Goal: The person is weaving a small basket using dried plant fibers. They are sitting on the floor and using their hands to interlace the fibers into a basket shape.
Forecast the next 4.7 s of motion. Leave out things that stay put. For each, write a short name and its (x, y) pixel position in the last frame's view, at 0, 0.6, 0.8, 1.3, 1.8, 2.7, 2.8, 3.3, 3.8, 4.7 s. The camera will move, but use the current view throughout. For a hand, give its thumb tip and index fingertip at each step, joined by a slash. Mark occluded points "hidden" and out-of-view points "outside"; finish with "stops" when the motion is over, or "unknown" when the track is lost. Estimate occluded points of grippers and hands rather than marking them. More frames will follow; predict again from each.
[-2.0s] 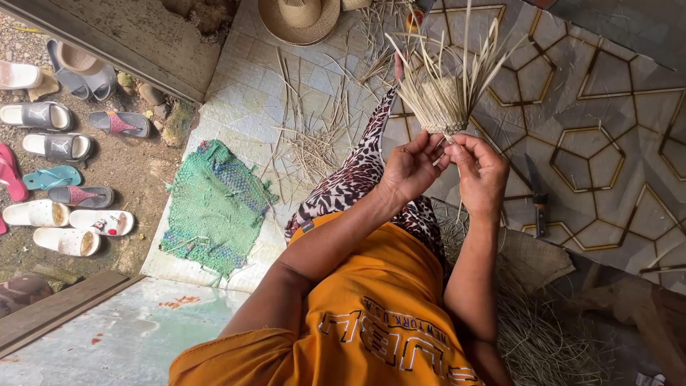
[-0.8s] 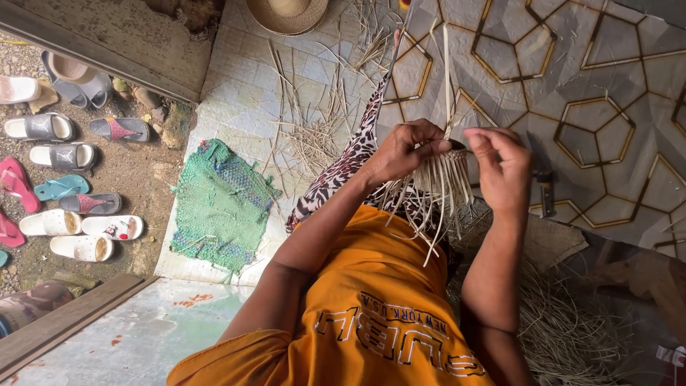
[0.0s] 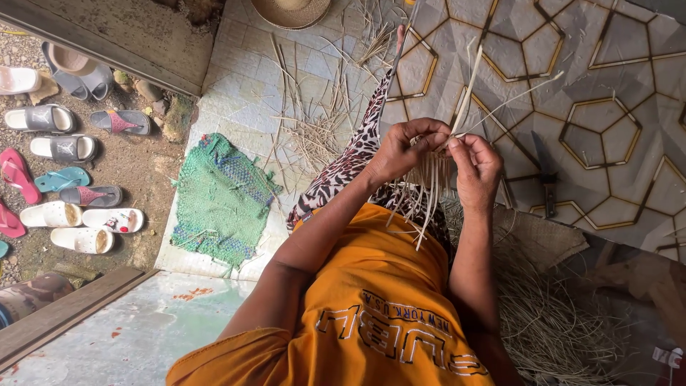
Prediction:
left hand: (447, 140)/(452, 134) (441, 132)/(442, 133) (446, 135)/(447, 139) (456, 141)/(453, 142) (447, 138)/(446, 142) (449, 150)/(453, 150) (451, 150)/(454, 152) (449, 158)/(451, 157) (452, 156)/(452, 152) (453, 150)/(454, 150)
right hand: (452, 140)/(450, 142) (453, 137)/(450, 134) (457, 136)/(456, 134) (465, 133)/(459, 133) (455, 141)/(458, 135) (452, 150)/(453, 146) (455, 148)/(457, 147) (483, 152)/(473, 149) (456, 152)/(457, 150) (461, 145)/(463, 148)

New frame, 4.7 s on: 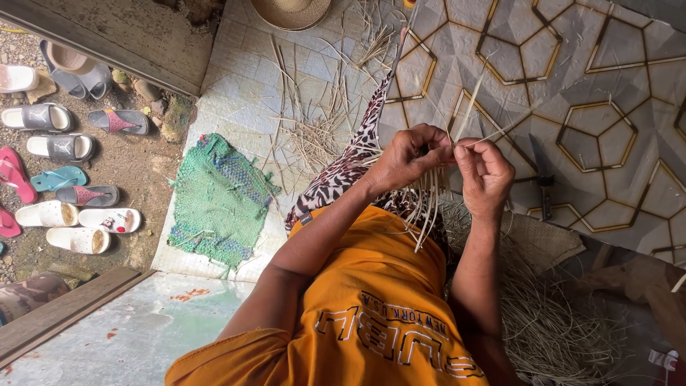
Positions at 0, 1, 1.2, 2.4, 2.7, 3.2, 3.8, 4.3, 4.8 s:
left hand: (452, 151)/(453, 151) (448, 157)/(451, 157) (449, 157)/(452, 155) (441, 133)/(439, 136) (442, 134)/(437, 141) (446, 145)/(447, 140) (446, 141)/(448, 137) (443, 137)/(448, 137) (451, 144)/(457, 143)
right hand: (460, 146)/(462, 150) (454, 151)/(457, 148) (458, 148)/(460, 149) (448, 142)/(445, 141) (450, 140)/(446, 140) (455, 143)/(448, 146) (456, 144)/(449, 145) (454, 144)/(451, 143) (453, 143)/(456, 143)

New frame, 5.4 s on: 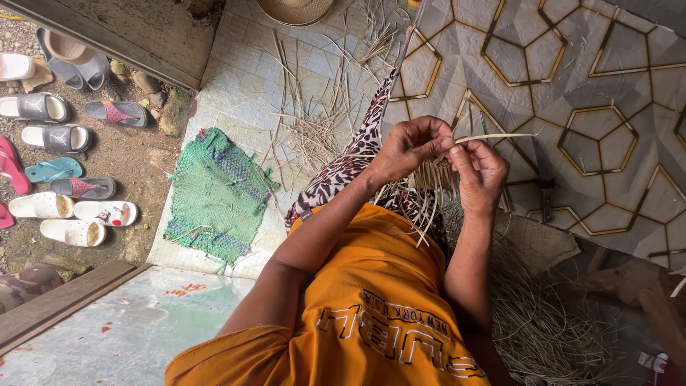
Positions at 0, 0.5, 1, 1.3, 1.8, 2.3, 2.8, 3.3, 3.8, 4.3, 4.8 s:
left hand: (450, 142)/(452, 140) (460, 145)/(462, 145) (456, 146)/(454, 144) (450, 134)/(450, 138) (455, 140)/(454, 133) (460, 152)/(458, 144) (452, 146)/(460, 141) (451, 149)/(450, 133) (460, 150)/(462, 143) (461, 153)/(464, 146) (455, 140)/(456, 142)
right hand: (453, 147)/(452, 148) (458, 149)/(453, 148) (464, 140)/(458, 143) (467, 139)/(461, 144) (460, 144)/(458, 141) (457, 151)/(463, 148) (457, 145)/(460, 145) (453, 148)/(455, 149) (466, 149)/(458, 146) (461, 148)/(458, 147) (471, 144)/(462, 137)

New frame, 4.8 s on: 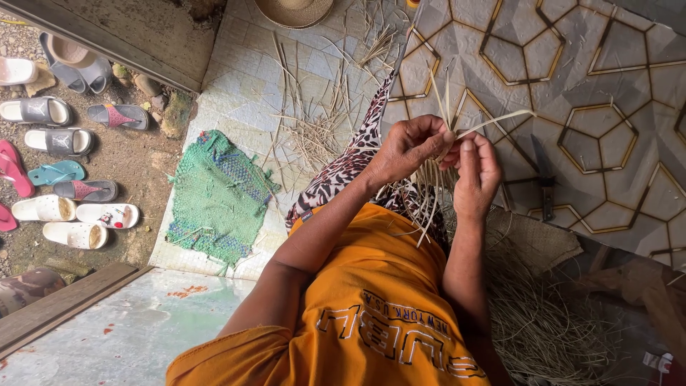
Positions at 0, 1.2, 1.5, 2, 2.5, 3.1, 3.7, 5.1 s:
left hand: (452, 138)/(453, 140) (442, 131)/(442, 135) (448, 141)/(447, 140) (443, 151)/(447, 147) (443, 155)/(446, 147) (444, 152)/(446, 142) (443, 144)/(444, 139) (457, 142)/(458, 146)
right hand: (468, 143)/(459, 136) (454, 145)/(451, 139) (452, 146)/(452, 144) (454, 149)/(455, 150) (450, 153)/(454, 154) (452, 148)/(454, 149) (453, 146)/(454, 147) (464, 144)/(461, 143)

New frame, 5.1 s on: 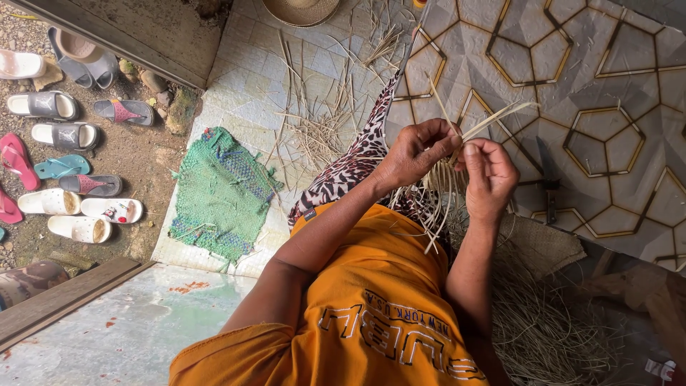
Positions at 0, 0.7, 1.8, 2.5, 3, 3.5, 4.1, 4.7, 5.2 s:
left hand: (464, 143)/(465, 147) (467, 156)/(467, 158) (463, 151)/(465, 151) (463, 143)/(465, 143) (467, 154)/(470, 162) (468, 151)/(469, 155) (464, 144)/(469, 143) (464, 160)/(472, 155) (465, 158)/(468, 149)
right hand: (471, 145)/(467, 144) (468, 156)/(472, 148) (468, 156)/(475, 149) (469, 154)/(474, 148) (473, 164)/(476, 153) (475, 156)/(477, 150) (472, 154)/(477, 149) (464, 158)/(471, 152) (465, 159)/(467, 155)

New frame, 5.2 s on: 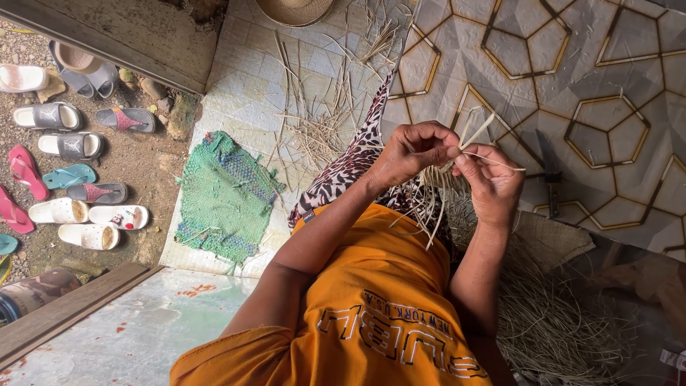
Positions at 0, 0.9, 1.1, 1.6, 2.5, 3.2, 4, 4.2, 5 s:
left hand: (458, 156)/(460, 147) (457, 153)/(461, 142) (455, 150)/(458, 141) (457, 143)/(458, 142) (460, 143)/(464, 140) (463, 149)/(467, 151) (480, 149)/(478, 150) (476, 143)/(476, 144) (471, 141)/(475, 143)
right hand: (459, 157)/(462, 153) (458, 156)/(460, 150) (458, 154)/(460, 152) (473, 146)/(464, 143) (473, 145)/(465, 145) (473, 147)/(468, 149) (467, 148)/(463, 151) (465, 148)/(460, 151) (471, 144)/(469, 148)

